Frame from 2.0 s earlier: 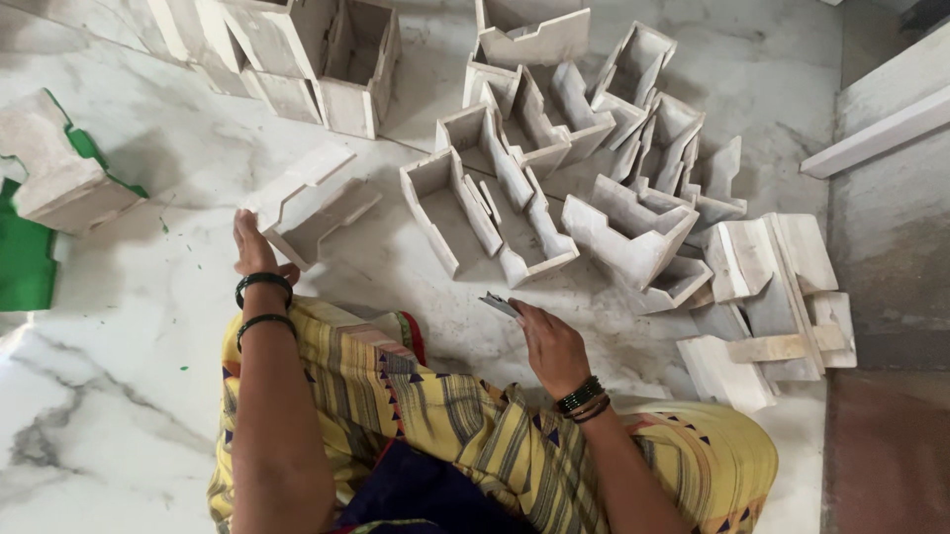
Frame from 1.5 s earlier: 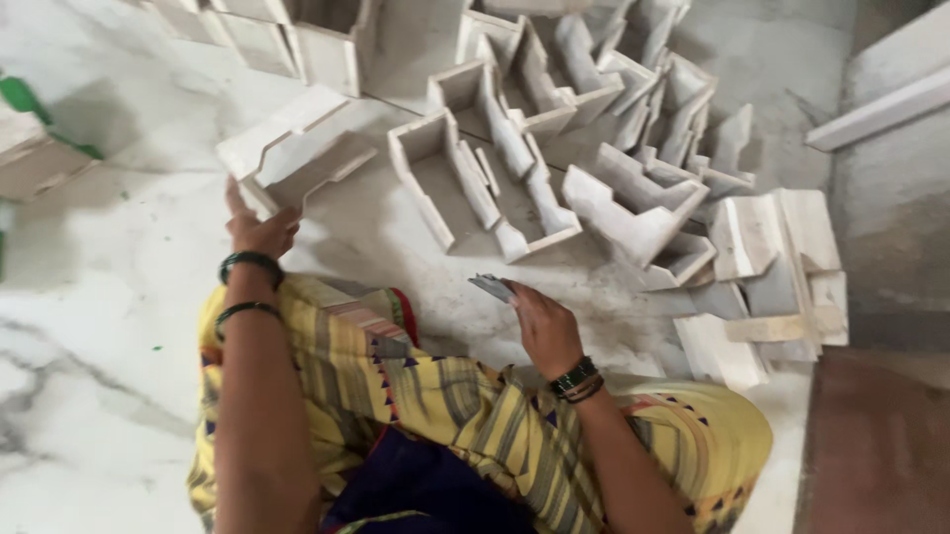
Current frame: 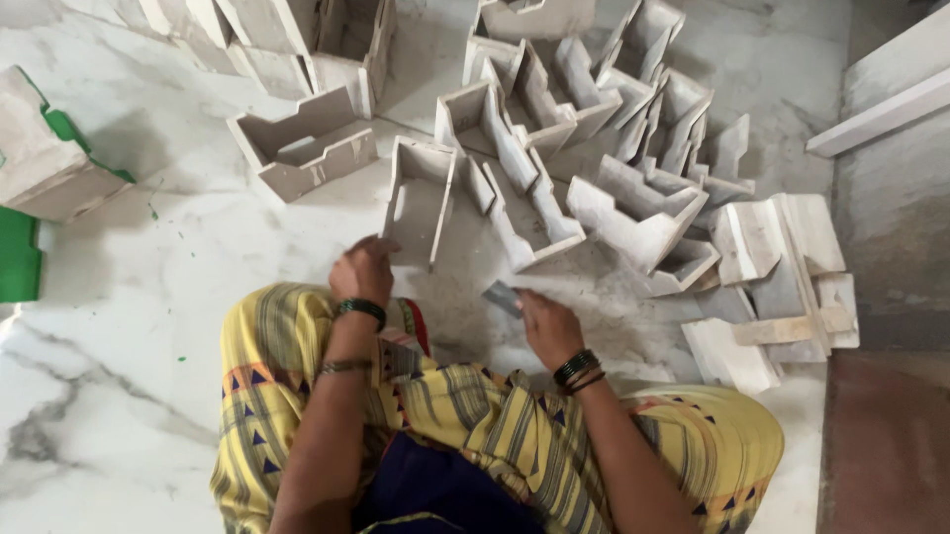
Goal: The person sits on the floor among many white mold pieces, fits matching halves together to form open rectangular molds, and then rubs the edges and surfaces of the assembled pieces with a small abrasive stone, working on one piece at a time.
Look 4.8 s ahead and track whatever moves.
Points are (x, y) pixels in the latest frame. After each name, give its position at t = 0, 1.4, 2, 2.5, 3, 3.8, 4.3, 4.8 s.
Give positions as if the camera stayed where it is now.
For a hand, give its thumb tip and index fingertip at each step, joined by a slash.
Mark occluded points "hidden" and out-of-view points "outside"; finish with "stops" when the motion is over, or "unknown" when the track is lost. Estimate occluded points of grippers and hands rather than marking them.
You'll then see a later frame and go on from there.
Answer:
white U-shaped mold piece: (420, 200) (486, 323) (497, 321) (491, 317) (492, 323) (495, 298) (486, 295) (489, 285)
small gray abrasive piece: (503, 297) (530, 290) (461, 330) (560, 294) (527, 306) (547, 297) (505, 291) (492, 299)
left hand: (382, 249)/(397, 242) (457, 331)/(453, 257) (459, 343)/(481, 276) (451, 343)/(462, 259) (472, 317)/(473, 260) (483, 346)/(461, 241) (481, 348)/(469, 249) (475, 336)/(460, 242)
right hand: (526, 308)/(515, 286) (553, 306)/(548, 281) (489, 348)/(465, 334) (572, 298)/(572, 286) (540, 313)/(536, 305) (557, 308)/(552, 298) (529, 313)/(511, 283) (510, 337)/(495, 312)

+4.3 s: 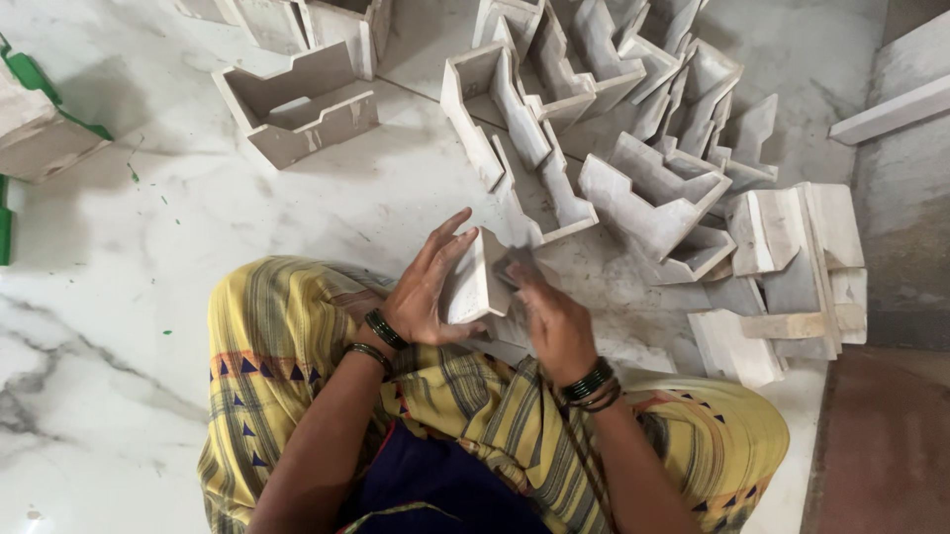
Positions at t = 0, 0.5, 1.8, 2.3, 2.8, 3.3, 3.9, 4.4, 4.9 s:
white U-shaped mold piece: (493, 279) (495, 269) (495, 293) (494, 278) (494, 280) (481, 292) (469, 264) (477, 251) (484, 250)
small gray abrasive piece: (509, 271) (497, 281) (514, 266) (548, 278) (584, 305) (506, 254) (562, 264) (544, 268) (505, 273)
left hand: (482, 331)/(475, 227) (476, 317)/(465, 219) (484, 349)/(490, 257) (470, 314)/(461, 220) (462, 296)/(459, 220) (463, 276)/(457, 234) (439, 241)/(419, 213) (436, 236)/(421, 230) (436, 232)/(423, 227)
right hand: (533, 296)/(516, 264) (514, 321)/(500, 295) (541, 303)/(524, 275) (574, 308)/(569, 297) (613, 314)/(593, 294) (499, 266)/(528, 229) (561, 264)/(583, 237) (560, 290)/(557, 254) (509, 281)/(513, 257)

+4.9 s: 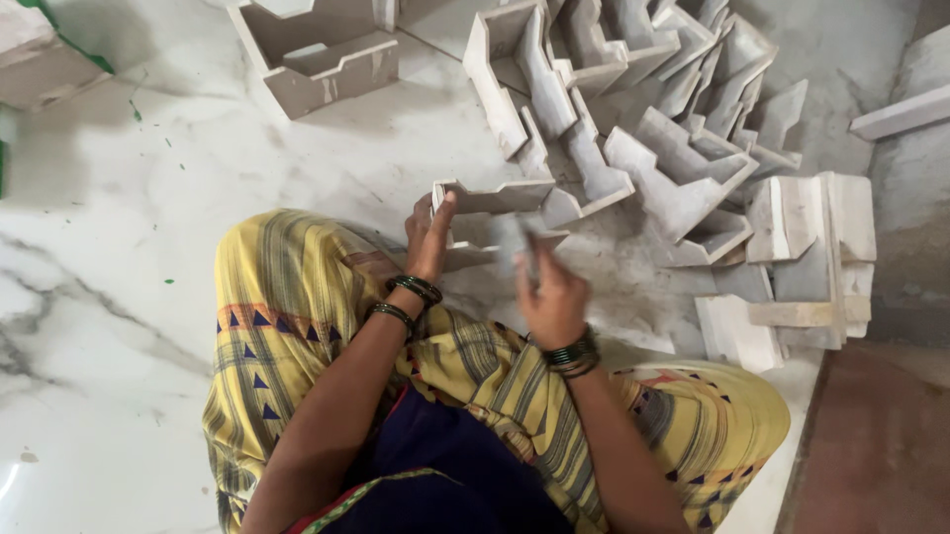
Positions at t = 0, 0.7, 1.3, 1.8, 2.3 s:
small gray abrasive piece: (518, 245) (469, 258) (486, 254) (462, 257) (480, 242)
left hand: (448, 198)/(433, 194) (436, 192)/(447, 201) (455, 210)/(421, 214) (441, 199)/(418, 235) (423, 193)/(421, 215)
right hand: (522, 253)/(527, 229) (490, 275)/(482, 239) (516, 282)/(488, 252) (493, 288)/(463, 255) (502, 280)/(471, 245)

